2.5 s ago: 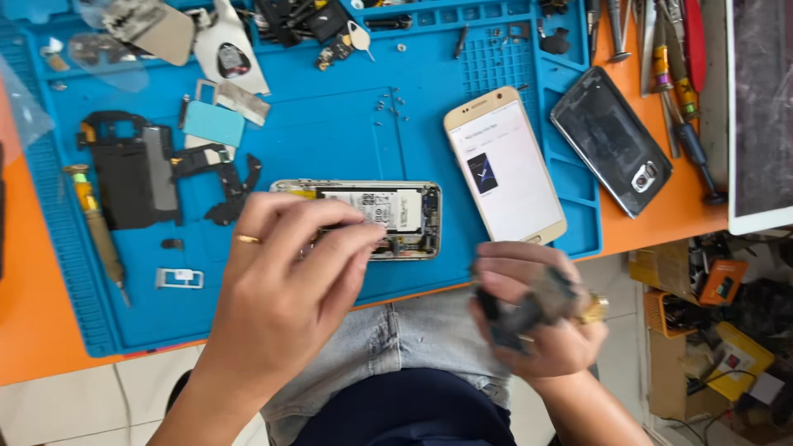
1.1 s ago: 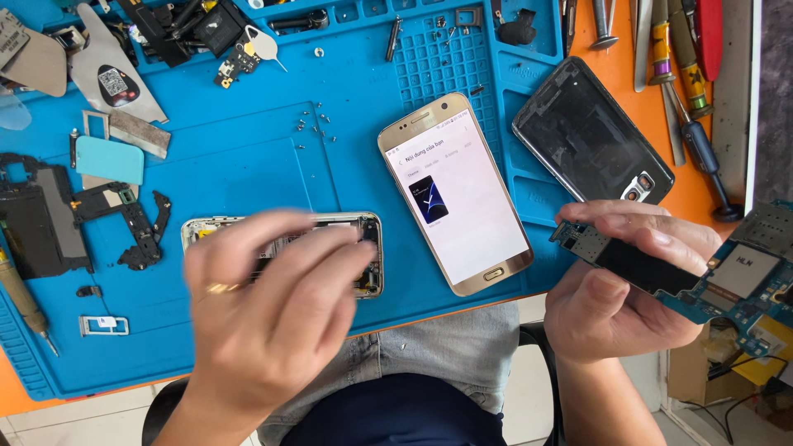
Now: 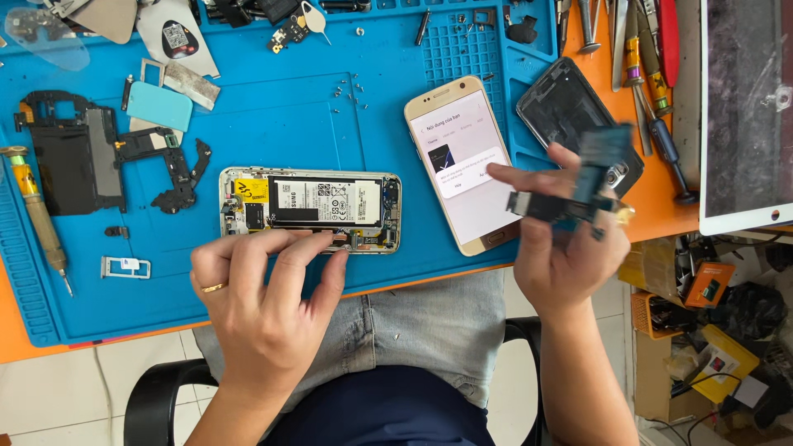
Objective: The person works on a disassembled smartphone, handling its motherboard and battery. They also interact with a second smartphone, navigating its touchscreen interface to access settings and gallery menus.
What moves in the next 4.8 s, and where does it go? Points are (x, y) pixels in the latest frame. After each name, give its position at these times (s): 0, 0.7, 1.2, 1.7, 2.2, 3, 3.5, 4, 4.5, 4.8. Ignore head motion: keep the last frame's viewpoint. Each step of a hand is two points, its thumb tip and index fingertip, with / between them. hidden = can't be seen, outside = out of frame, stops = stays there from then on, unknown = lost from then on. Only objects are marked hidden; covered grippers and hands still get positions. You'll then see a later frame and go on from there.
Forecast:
blue smartphone motherboard: (587, 192) (654, 218) (463, 280) (442, 275) (498, 328) (471, 285) (457, 279) (460, 278) (454, 289) (440, 286)
left hand: (347, 244)/(329, 238) (340, 228)/(332, 232) (330, 230)/(328, 233) (328, 234)/(330, 230) (360, 265)/(342, 242) (372, 253)/(364, 244) (361, 251)/(363, 244) (371, 249)/(362, 245) stops
right hand: (540, 216)/(542, 184) (573, 238)/(591, 202) (402, 290)/(421, 259) (379, 283)/(401, 258) (436, 324)/(452, 294) (411, 292)/(428, 265) (396, 287)/(412, 260) (395, 289)/(417, 262) (393, 299)/(409, 258) (386, 291)/(405, 254)

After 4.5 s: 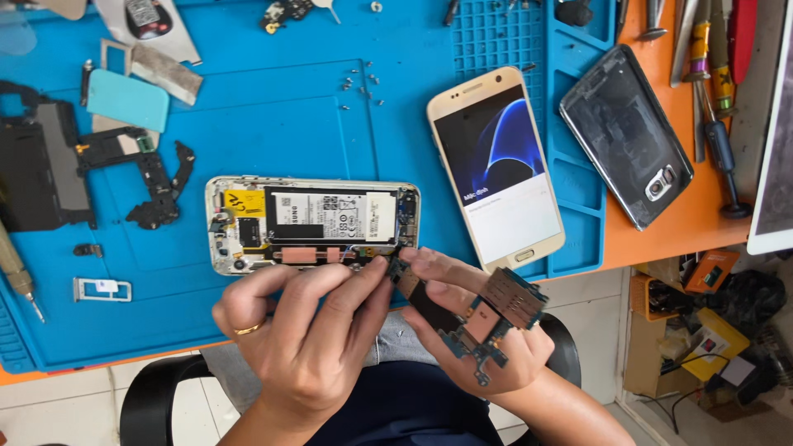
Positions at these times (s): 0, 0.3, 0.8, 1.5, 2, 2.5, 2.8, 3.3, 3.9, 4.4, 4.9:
blue smartphone motherboard: (477, 317) (462, 316) (475, 321) (467, 337) (479, 332) (487, 320) (488, 311) (489, 319) (484, 314) (465, 296) (428, 295)
right hand: (407, 322)/(428, 283) (400, 318)/(423, 281) (401, 320)/(425, 287) (409, 335)/(413, 285) (406, 333)/(421, 295) (414, 320)/(430, 284) (416, 318)/(434, 283) (415, 322)/(432, 289) (411, 320)/(429, 285) (401, 287)/(411, 269) (424, 282)/(388, 262)

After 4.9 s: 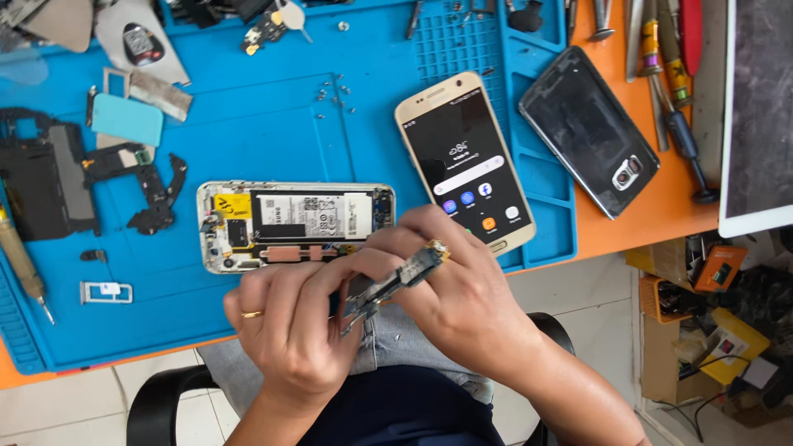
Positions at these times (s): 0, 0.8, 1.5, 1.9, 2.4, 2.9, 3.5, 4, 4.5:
blue smartphone motherboard: (392, 282) (366, 287) (381, 274) (312, 283) (258, 268) (251, 260) (234, 280) (201, 323) hidden
left hand: (350, 276)/(348, 270) (342, 267)/(341, 269) (334, 272)/(340, 275) (359, 290)/(318, 276) (257, 298)/(223, 271) (238, 300)/(197, 259) (220, 299)/(177, 280) (213, 364)/(221, 347) unknown
right hand: (384, 269)/(356, 255) (375, 257)/(358, 257) (361, 245)/(366, 262) (353, 260)/(337, 256) (606, 224)/(552, 225) (603, 222)/(580, 236) (577, 234)/(568, 236) (552, 248)/(560, 237) (559, 233)/(562, 235)

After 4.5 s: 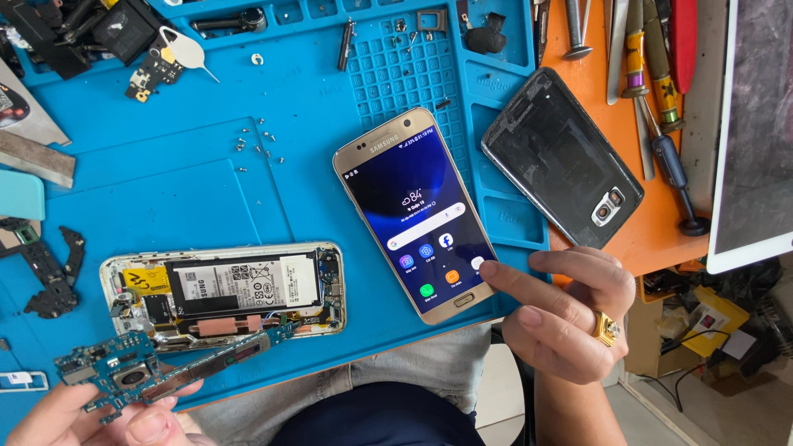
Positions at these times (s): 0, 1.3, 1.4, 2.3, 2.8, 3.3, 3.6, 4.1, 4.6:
blue smartphone motherboard: hidden (159, 362) (159, 363) (176, 346) (175, 347) (179, 345) (178, 344) (183, 340) (185, 345)
right hand: (531, 311)/(535, 318) (512, 312)/(502, 298) (500, 331)/(490, 314) (486, 334)/(492, 266) (506, 333)/(511, 286) (527, 332)/(541, 305) (525, 330)/(538, 305) (503, 303)/(496, 279) (477, 276)/(451, 225)

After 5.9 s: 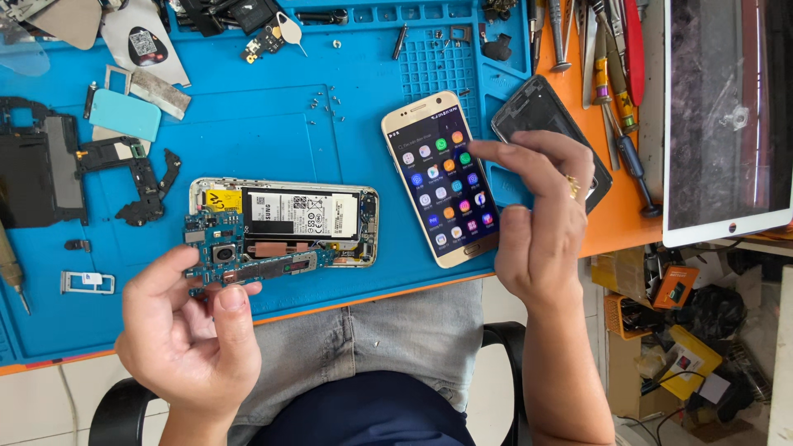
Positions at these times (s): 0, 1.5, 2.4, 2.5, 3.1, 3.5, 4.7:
left hand: (229, 285)/(193, 254) (227, 289)/(192, 266) (218, 287)/(184, 265) stops
right hand: (518, 201)/(499, 154) (487, 219)/(464, 166) (579, 248)/(519, 218) (573, 256)/(531, 219) (555, 276)/(520, 238) (537, 250)/(524, 200) (558, 247)/(516, 209)

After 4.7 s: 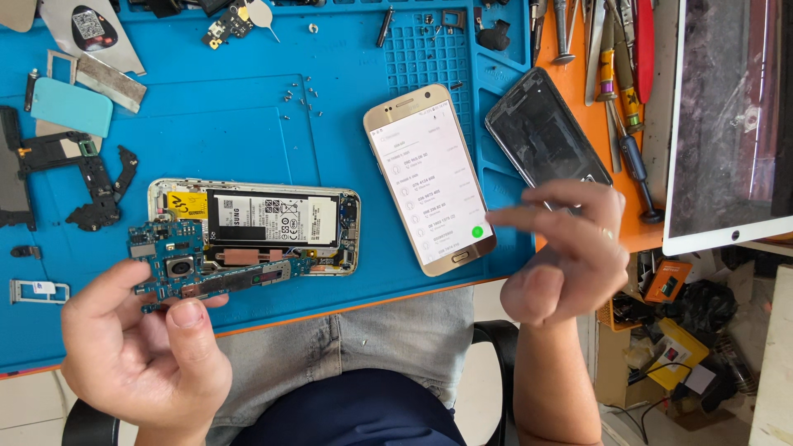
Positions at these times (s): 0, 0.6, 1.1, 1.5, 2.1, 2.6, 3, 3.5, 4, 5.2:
blue smartphone motherboard: (198, 268) (198, 267) (212, 264) (214, 264) (209, 262) (208, 262) (208, 263) (204, 261) stops
left hand: (181, 300)/(144, 271) (182, 298)/(144, 270) (193, 299)/(160, 262) (199, 297)/(165, 262) (191, 294)/(157, 258) (187, 295)/(155, 258) (187, 296)/(154, 259) (187, 295)/(151, 258) (186, 295)/(151, 258) (146, 296)/(146, 254)
right hand: (551, 271)/(508, 220) (516, 273)/(478, 180) (470, 206)/(439, 123) (490, 208)/(475, 114) (483, 213)/(464, 116) (488, 209)/(457, 113) (492, 211)/(472, 118) (519, 215)/(495, 140) (525, 212)/(513, 145) (540, 222)/(514, 182)

